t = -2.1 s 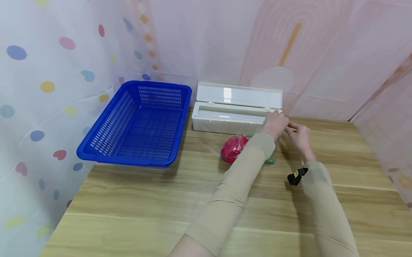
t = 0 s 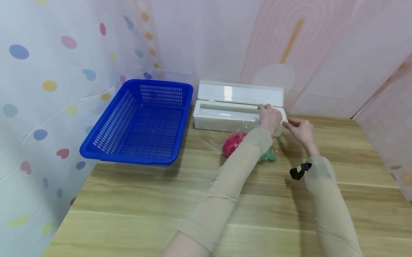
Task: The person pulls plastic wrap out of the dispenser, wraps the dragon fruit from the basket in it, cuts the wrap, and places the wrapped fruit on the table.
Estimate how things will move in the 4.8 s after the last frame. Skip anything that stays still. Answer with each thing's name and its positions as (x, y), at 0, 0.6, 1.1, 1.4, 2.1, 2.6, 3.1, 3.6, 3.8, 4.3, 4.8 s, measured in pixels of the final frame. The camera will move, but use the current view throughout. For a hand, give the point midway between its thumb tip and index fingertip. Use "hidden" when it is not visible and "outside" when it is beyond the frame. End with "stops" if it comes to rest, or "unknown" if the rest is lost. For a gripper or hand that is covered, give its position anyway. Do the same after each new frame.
left hand: (267, 117) (265, 118) (260, 118) (260, 116) (255, 116) (259, 117) (259, 118) (259, 119) stops
right hand: (274, 119) (273, 118) (273, 119) (273, 118) (272, 118) (268, 118) (263, 120) (264, 125) stops

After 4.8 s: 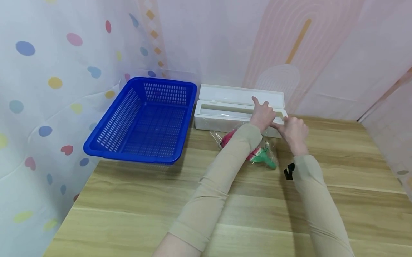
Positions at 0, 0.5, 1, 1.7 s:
left hand: (260, 122) (260, 122) (248, 117) (232, 114)

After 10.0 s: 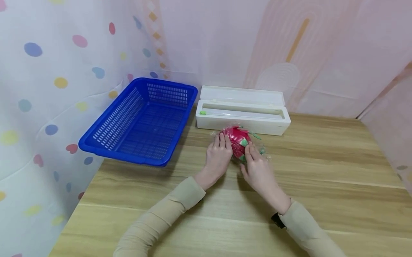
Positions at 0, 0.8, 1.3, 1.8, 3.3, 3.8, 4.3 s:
left hand: (219, 138) (221, 137) (227, 135) (228, 135) (228, 127) (231, 132) (230, 134)
right hand: (233, 155) (235, 156) (245, 139) (238, 127) (230, 136) (231, 137) (246, 133)

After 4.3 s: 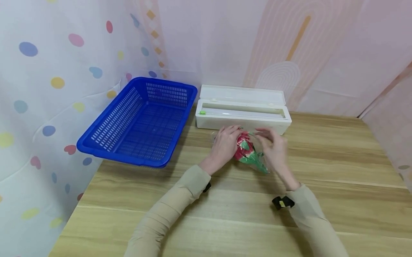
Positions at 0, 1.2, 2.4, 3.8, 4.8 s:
left hand: (230, 135) (241, 141) stops
right hand: (247, 133) (244, 147) (248, 154) (252, 162) (256, 169)

